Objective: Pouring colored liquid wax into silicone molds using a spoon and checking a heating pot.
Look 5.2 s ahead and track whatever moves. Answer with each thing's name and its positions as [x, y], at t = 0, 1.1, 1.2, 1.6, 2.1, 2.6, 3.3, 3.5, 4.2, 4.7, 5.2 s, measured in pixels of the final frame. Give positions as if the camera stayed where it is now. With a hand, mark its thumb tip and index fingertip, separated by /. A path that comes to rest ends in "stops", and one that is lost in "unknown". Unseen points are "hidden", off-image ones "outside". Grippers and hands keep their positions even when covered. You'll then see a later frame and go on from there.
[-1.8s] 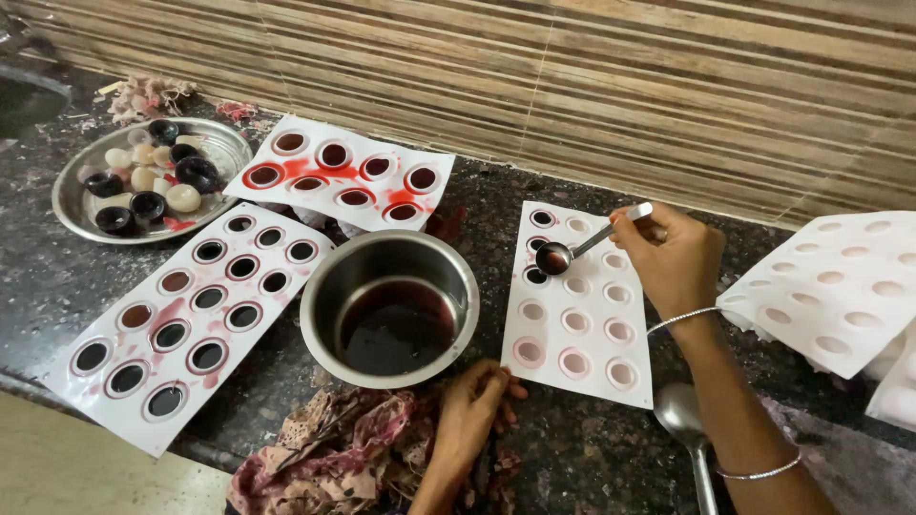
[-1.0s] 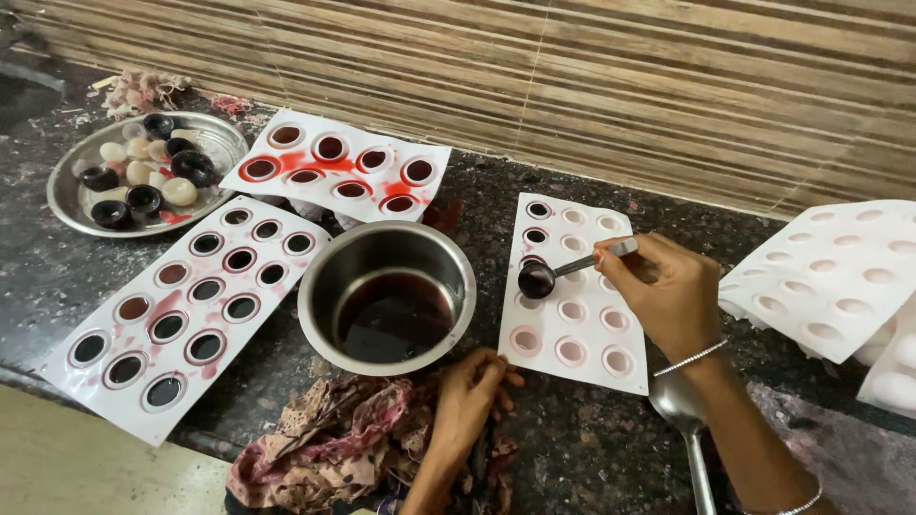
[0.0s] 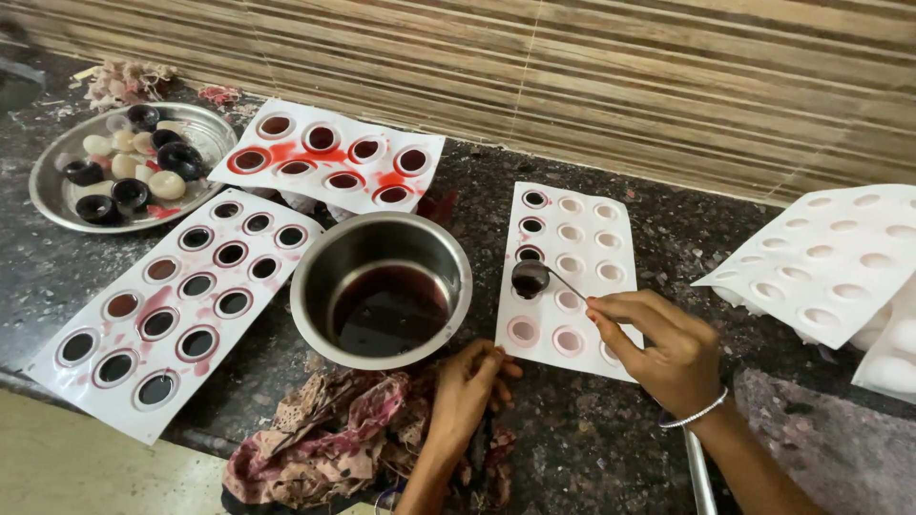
small steel measuring spoon: [563, 283] [544, 274] [548, 249] [427, 261] [404, 296] [435, 287] [574, 224] [591, 239] [575, 255] [545, 267] [528, 282]
left hand: [498, 352]/[509, 360] [497, 354]/[505, 367] [496, 351]/[506, 364] [497, 352]/[502, 366] [502, 354]/[501, 332] [500, 351]/[507, 364] stops
right hand: [596, 315]/[599, 305] [576, 319]/[580, 305] [601, 281]/[603, 272] [466, 277]/[463, 259] [433, 311]/[428, 293] [471, 266]/[471, 259] [624, 193]/[622, 193] [641, 214]/[637, 210] [610, 244]/[616, 233] [566, 286]/[569, 276] [535, 347]/[529, 329]

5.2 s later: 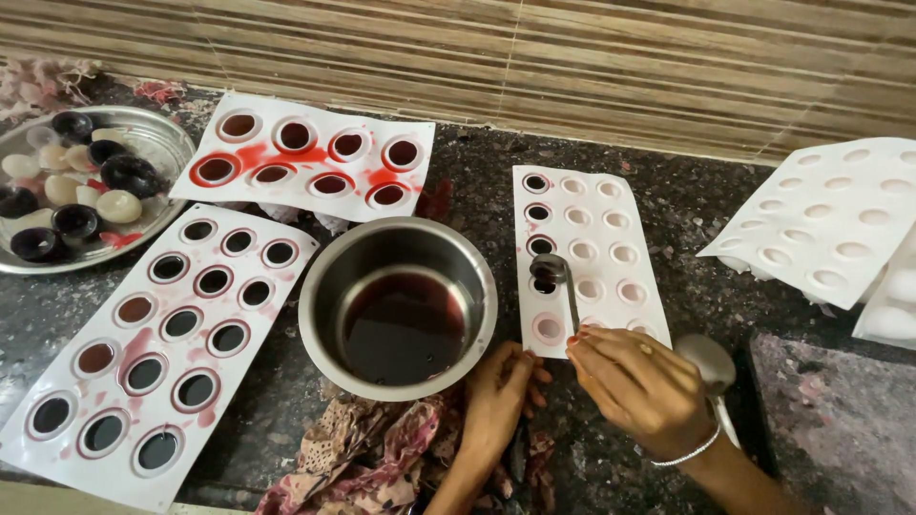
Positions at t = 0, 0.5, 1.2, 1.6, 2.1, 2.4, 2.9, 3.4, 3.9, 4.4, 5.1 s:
small steel measuring spoon: [567, 289] [590, 253] [426, 307] [447, 325] [482, 279] [553, 228] [612, 238] [614, 240] [606, 244] [605, 250] [609, 262]
right hand: [582, 359]/[576, 341] [636, 263]/[638, 249] [457, 323]/[453, 308] [482, 305]/[476, 295] [530, 239]/[525, 242] [605, 195]/[599, 192] [658, 214]/[658, 207] [654, 216]/[660, 213] [638, 227]/[648, 220] [632, 236]/[639, 226] [625, 258]/[636, 254]

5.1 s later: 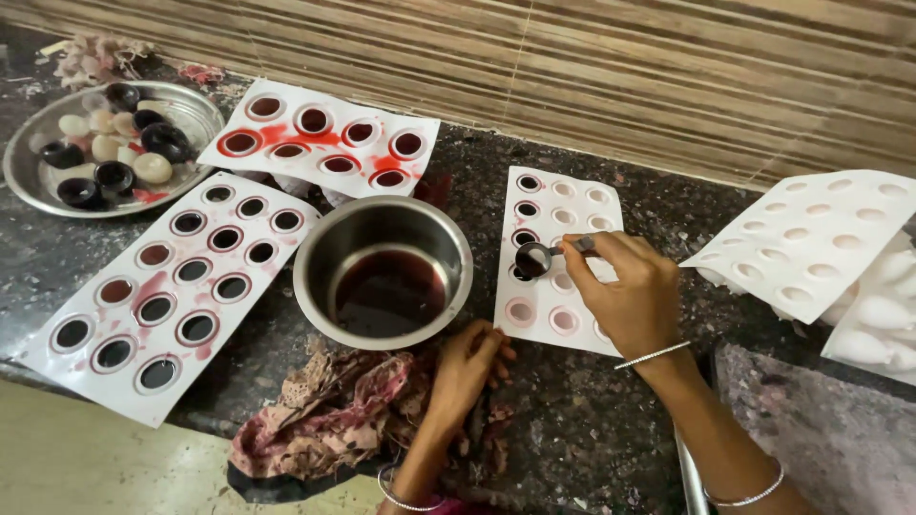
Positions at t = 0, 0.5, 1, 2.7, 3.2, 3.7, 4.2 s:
small steel measuring spoon: [554, 252] [555, 261] [555, 264] hidden hidden [646, 231] [470, 227]
stained pink patterned rag: [334, 411] [334, 411] [334, 411] [335, 388] [330, 408] stops
left hand: [497, 335]/[506, 346] [496, 332]/[505, 343] [496, 329]/[504, 339] [318, 383]/[289, 370] [303, 312]/[295, 319] [303, 308]/[299, 317] [407, 376]/[387, 371]
right hand: [568, 250]/[577, 247] [567, 271]/[571, 262] [564, 299]/[563, 290] unknown

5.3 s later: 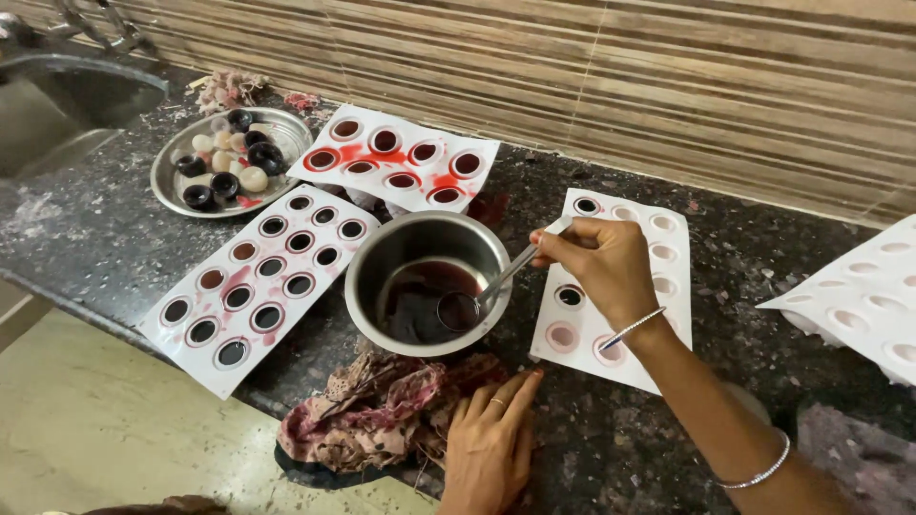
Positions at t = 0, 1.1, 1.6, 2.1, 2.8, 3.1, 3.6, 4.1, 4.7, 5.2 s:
small steel measuring spoon: [507, 273] [639, 290] [622, 301] [608, 316] [588, 344] [583, 357] [585, 334] [472, 266] [409, 307] [466, 288]
left hand: [525, 420]/[531, 370] [542, 413]/[538, 359] [541, 414]/[538, 357] [542, 414]/[539, 358] [540, 415]/[538, 358] [539, 414]/[537, 358] [536, 416]/[532, 360] [530, 419]/[527, 362] [531, 427]/[527, 402] [527, 429]/[526, 368]
right hand: [537, 239]/[536, 241] [675, 267]/[673, 263] [652, 293]/[655, 281] [627, 327]/[633, 313] [595, 406]/[599, 394] [592, 443]/[590, 423] [610, 382]/[613, 377] [514, 263]/[513, 259] [418, 313]/[419, 302] [503, 259]/[502, 260]

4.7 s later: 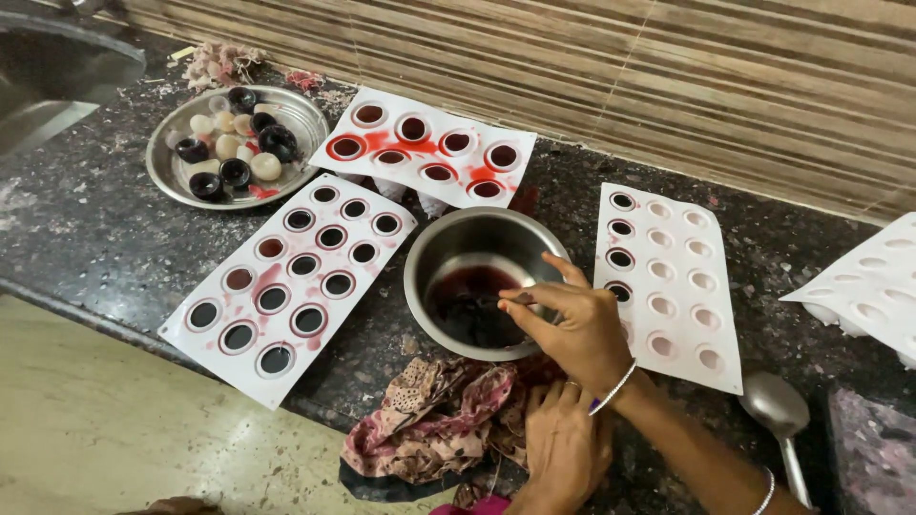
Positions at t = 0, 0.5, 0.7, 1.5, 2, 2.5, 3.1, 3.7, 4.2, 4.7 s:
small steel measuring spoon: [497, 300] [557, 280] [616, 256] [745, 287] [722, 300] [722, 309] [724, 301] [701, 330] [691, 351] [727, 338]
left hand: [605, 417]/[599, 392] [606, 419]/[605, 359] [609, 418]/[609, 359] [620, 412]/[621, 356] [619, 408]/[620, 355] [616, 406]/[617, 353] [618, 405]/[619, 351] [618, 403]/[618, 351] [623, 403]/[626, 352] [624, 406]/[628, 358]
right hand: [507, 307]/[508, 295] [602, 251]/[595, 251] [669, 225]/[661, 230] [796, 264]/[787, 265] [767, 287]/[762, 281] [754, 306]/[758, 298] [765, 300]/[769, 288] [725, 373]/[733, 373] [722, 429]/[722, 416] [749, 416]/[756, 405]

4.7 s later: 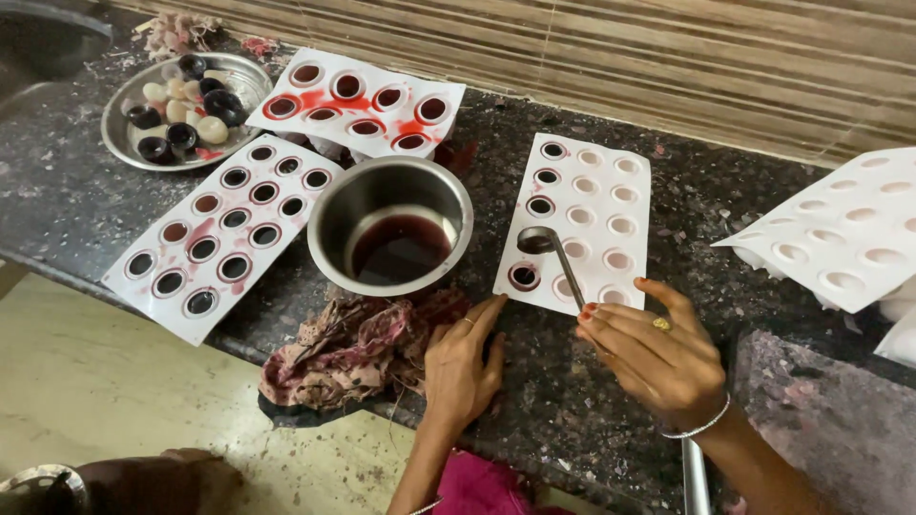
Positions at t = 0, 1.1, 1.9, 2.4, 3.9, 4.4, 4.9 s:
small steel measuring spoon: [564, 266] [551, 226] [399, 214] [385, 240] [589, 233] [571, 239] [538, 249]
right hand: [581, 340]/[583, 328] [594, 266]/[602, 263] [414, 222]/[413, 209] [406, 233]/[405, 223] [629, 218]/[632, 212] [605, 235]/[613, 225] [562, 265]/[569, 255]

